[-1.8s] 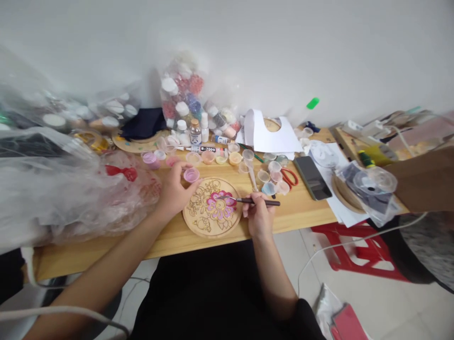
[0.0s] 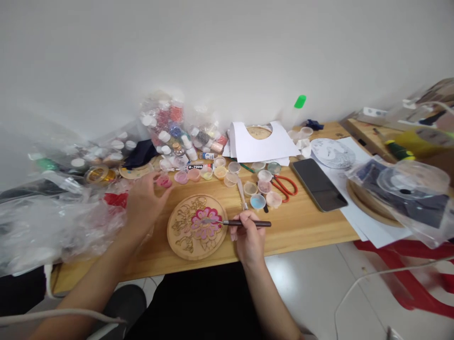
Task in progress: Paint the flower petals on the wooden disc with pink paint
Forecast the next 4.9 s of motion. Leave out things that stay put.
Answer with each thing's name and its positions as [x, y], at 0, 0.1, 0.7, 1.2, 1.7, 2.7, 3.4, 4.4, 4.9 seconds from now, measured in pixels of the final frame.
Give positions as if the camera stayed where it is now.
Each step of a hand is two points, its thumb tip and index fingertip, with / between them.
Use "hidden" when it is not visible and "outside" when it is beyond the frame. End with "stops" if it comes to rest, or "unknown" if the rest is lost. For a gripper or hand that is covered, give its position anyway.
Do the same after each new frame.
palette knife with dark handle: [241, 223] [241, 222] [239, 222] [238, 223] [237, 223] [235, 221] [235, 221] [182, 224] hidden
small cup of deep pink paint: [164, 181] [165, 181] [166, 183] [168, 181] [169, 191] [139, 217] [170, 193] [160, 198] [131, 186]
left hand: [169, 186]/[161, 174] [168, 187]/[163, 176] [169, 184]/[168, 176] [175, 186]/[180, 181] [173, 191]/[165, 178] [150, 231]/[143, 187] [176, 204]/[168, 181] [164, 205]/[163, 188] [144, 197]/[134, 171]
right hand: [239, 211]/[237, 222] [238, 210]/[236, 221] [238, 210]/[235, 221] [236, 210]/[234, 222] [235, 210]/[233, 222] [238, 211]/[236, 220] [239, 211]/[236, 220] [184, 214]/[172, 221] unknown

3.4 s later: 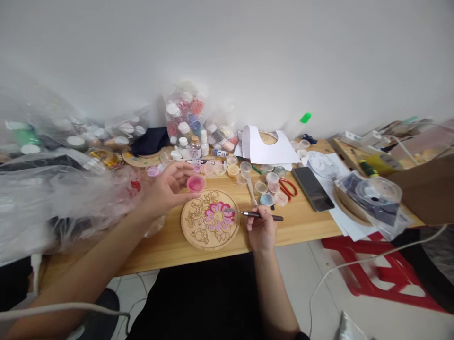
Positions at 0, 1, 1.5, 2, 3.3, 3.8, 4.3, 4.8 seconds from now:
palette knife with dark handle: [254, 214] [252, 207] [339, 187] [350, 184] [272, 207] [270, 226] [261, 235] [260, 239]
small cup of deep pink paint: [196, 184] [196, 188] [209, 170] [229, 173] [223, 197] [206, 187] [203, 184] [203, 184]
left hand: [203, 195]/[193, 173] [200, 194]/[199, 178] [214, 182]/[222, 157] [229, 185]/[244, 160] [228, 206]/[227, 191] [213, 193]/[210, 182] [208, 192]/[205, 179] [210, 191]/[206, 179]
right hand: [259, 206]/[254, 214] [251, 200]/[240, 205] [301, 166]/[279, 191] [320, 162]/[299, 188] [275, 199]/[268, 205] [275, 220]/[272, 226] [262, 228]/[261, 235] [259, 229]/[257, 238]

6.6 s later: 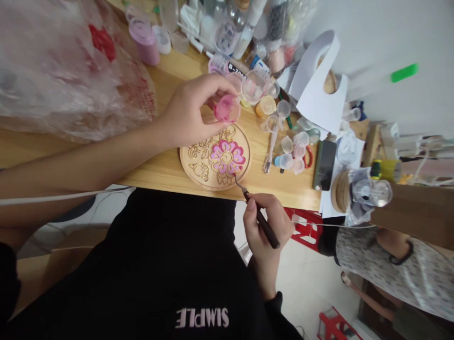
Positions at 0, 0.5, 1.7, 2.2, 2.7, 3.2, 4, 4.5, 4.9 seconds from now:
palette knife with dark handle: [255, 210] [245, 212] [243, 211] [244, 210] [255, 209] [263, 209] [259, 207] [268, 195] [267, 197]
right hand: [250, 202]/[245, 203] [244, 205]/[238, 210] [243, 203]/[235, 209] [245, 201]/[236, 207] [254, 201]/[249, 209] [263, 201]/[257, 208] [258, 200]/[252, 205] [269, 189]/[262, 195] [268, 190]/[260, 195]

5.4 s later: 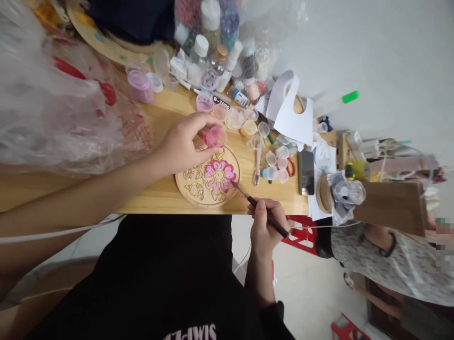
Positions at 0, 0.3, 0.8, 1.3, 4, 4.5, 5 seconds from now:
palette knife with dark handle: [258, 206] [259, 207] [258, 207] [258, 207] [264, 200] [265, 200] [269, 197]
small cup of deep pink paint: [214, 136] [215, 136] [215, 136] [216, 136] [200, 119] stops
right hand: [258, 200]/[252, 206] [258, 201]/[251, 205] [257, 200]/[252, 204] [258, 199]/[252, 203] [271, 191]/[262, 199] [270, 191]/[262, 198] [276, 190]/[265, 194]

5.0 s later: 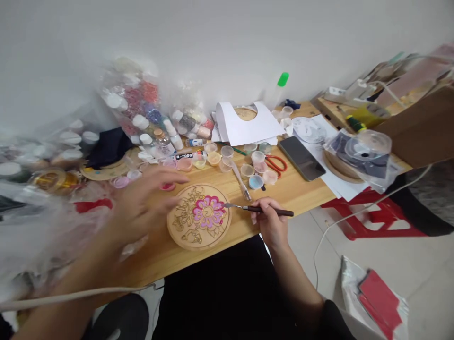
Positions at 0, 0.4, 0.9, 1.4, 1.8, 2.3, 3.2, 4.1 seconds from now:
palette knife with dark handle: [258, 209] [263, 212] [257, 216] stops
right hand: [258, 199]/[255, 207] [256, 204]/[257, 208] [251, 212]/[248, 215] [250, 211]/[247, 215] [250, 212]/[248, 215] [249, 212]/[247, 216] [250, 213]/[248, 216] [253, 213]/[250, 217]

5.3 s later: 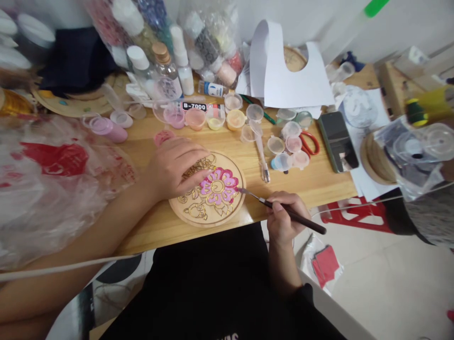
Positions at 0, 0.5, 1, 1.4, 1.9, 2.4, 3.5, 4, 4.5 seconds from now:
palette knife with dark handle: [279, 209] [278, 208] [278, 208] [278, 209] [278, 210] [279, 212] [277, 210] [280, 204] [288, 195]
left hand: [207, 171]/[215, 159] [208, 172]/[215, 159] [209, 170]/[213, 157] [208, 171]/[213, 158] [208, 171]/[215, 159] [208, 171]/[213, 157] [204, 168]/[213, 158] [167, 131]/[171, 110] [179, 149]/[156, 129]
right hand: [274, 201]/[270, 204] [273, 200]/[269, 203] [272, 201]/[268, 204] [274, 201]/[269, 205] [273, 203]/[269, 206] [274, 204]/[270, 208] [272, 203]/[268, 207] [275, 198]/[271, 202] [287, 188]/[283, 194]

